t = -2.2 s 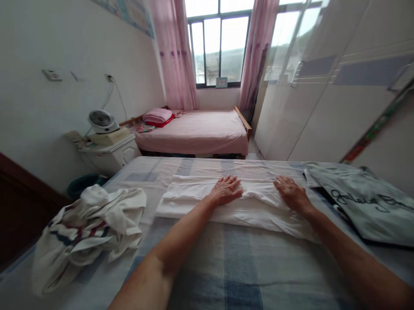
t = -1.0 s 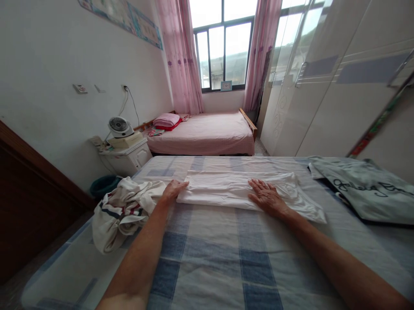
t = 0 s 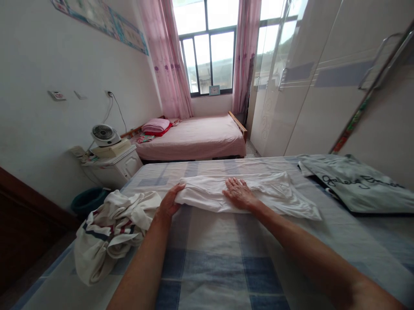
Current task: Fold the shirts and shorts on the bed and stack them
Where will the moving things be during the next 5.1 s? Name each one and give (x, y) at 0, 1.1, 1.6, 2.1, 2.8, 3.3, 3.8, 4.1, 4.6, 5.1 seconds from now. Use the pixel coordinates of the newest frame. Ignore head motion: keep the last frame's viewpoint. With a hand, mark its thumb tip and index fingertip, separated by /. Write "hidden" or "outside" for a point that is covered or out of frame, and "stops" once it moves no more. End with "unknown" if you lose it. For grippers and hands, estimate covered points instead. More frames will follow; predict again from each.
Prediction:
white T-shirt with pink lettering and colorful print: (245, 193) (281, 194) (275, 194) (267, 197) (260, 171) (237, 193) (236, 199) (240, 201) stops
left hand: (187, 186)/(191, 182) (283, 182)/(282, 176) (254, 213)/(253, 199) (247, 194)/(244, 197) (232, 156)/(234, 154) (208, 208)/(223, 203) (239, 204)/(236, 191) (241, 209)/(236, 195) stops
right hand: (224, 191)/(225, 182) (299, 183)/(288, 179) (301, 186)/(299, 176) (245, 178)/(231, 178) (270, 142)/(266, 139) (278, 203)/(267, 202) (234, 196)/(227, 186) (241, 177)/(238, 172) (212, 175)/(213, 175) (209, 168)/(212, 169)

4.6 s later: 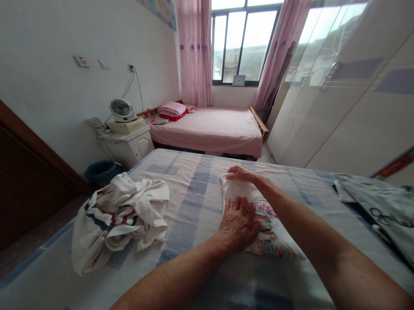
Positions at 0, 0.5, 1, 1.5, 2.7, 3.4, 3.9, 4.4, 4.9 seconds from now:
white T-shirt with pink lettering and colorful print: (257, 217) (254, 215) (259, 214) (262, 214) (266, 216) (318, 212) outside outside (365, 195)
left hand: (261, 224)/(256, 206) (261, 224)/(255, 206) (254, 203)/(249, 191) (270, 230)/(269, 215) (250, 232)/(258, 224) (231, 206)/(234, 200) (232, 209)/(234, 207) (231, 210)/(235, 210) (214, 201)/(214, 199)
right hand: (227, 176)/(228, 175) (225, 167)/(229, 169) (249, 173)/(243, 165) (273, 183)/(273, 180) (296, 275)/(285, 278) (339, 211)/(340, 202) outside unknown

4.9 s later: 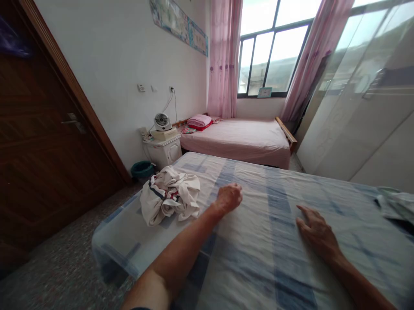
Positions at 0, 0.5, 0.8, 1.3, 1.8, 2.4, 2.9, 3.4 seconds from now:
cream T-shirt with navy letters and striped sleeves: (168, 195) (175, 195) (185, 181) (222, 219) (248, 218) (261, 212) (297, 205) (297, 156)
left hand: (239, 194)/(239, 194) (174, 172)/(171, 171) (225, 157)/(227, 157) (221, 188)/(220, 180) (188, 187)/(185, 189) (220, 200)/(219, 203) (223, 171)/(224, 176) (227, 110)/(230, 118)
right hand: (298, 217)/(296, 205) (298, 217)/(294, 209) (298, 218)/(293, 210) (283, 227)/(277, 222) (388, 207)/(383, 199) (387, 206)/(378, 200) outside outside

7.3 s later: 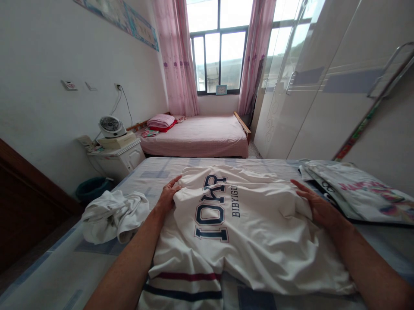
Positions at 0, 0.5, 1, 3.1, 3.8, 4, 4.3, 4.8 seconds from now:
cream T-shirt with navy letters and striped sleeves: (241, 224) (246, 210) (241, 131) (237, 199) (234, 200) (233, 202) (232, 197) (232, 197)
left hand: (186, 185)/(182, 175) (174, 164)/(174, 158) (174, 113)/(170, 106) (165, 207)/(165, 205) (189, 168)/(185, 164) (189, 163)/(189, 164) (185, 154)/(186, 154) (186, 155)/(189, 147)
right hand: (294, 191)/(291, 181) (311, 172)/(301, 164) (310, 126)/(309, 118) (324, 215)/(321, 214) (261, 164)/(258, 160) (260, 165)/(258, 165) (261, 157)/(260, 158) (255, 164)/(256, 160)

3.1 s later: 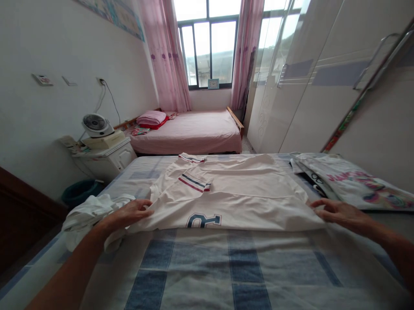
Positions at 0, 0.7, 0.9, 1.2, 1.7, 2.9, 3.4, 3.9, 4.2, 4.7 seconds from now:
cream T-shirt with navy letters and striped sleeves: (230, 196) (228, 197) (227, 198) (225, 193) (225, 194) (227, 187) stops
left hand: (155, 209)/(156, 207) (180, 166)/(177, 162) (181, 161)/(180, 163) (176, 152)/(177, 152) (177, 153)/(180, 145) (220, 206)/(223, 197) (224, 209)/(226, 198) stops
right hand: (313, 206)/(310, 206) (254, 159)/(250, 155) (252, 160)/(250, 160) (253, 152)/(252, 153) (248, 159)/(248, 155) (302, 195)/(294, 190) (315, 207)/(308, 206) (324, 211)/(314, 209) (327, 212)/(321, 212) (311, 213)/(310, 213)

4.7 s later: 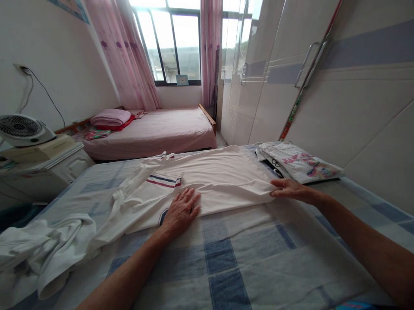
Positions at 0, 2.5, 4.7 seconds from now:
left hand: (199, 207)/(200, 194) (129, 205)/(129, 198) (139, 187)/(139, 190)

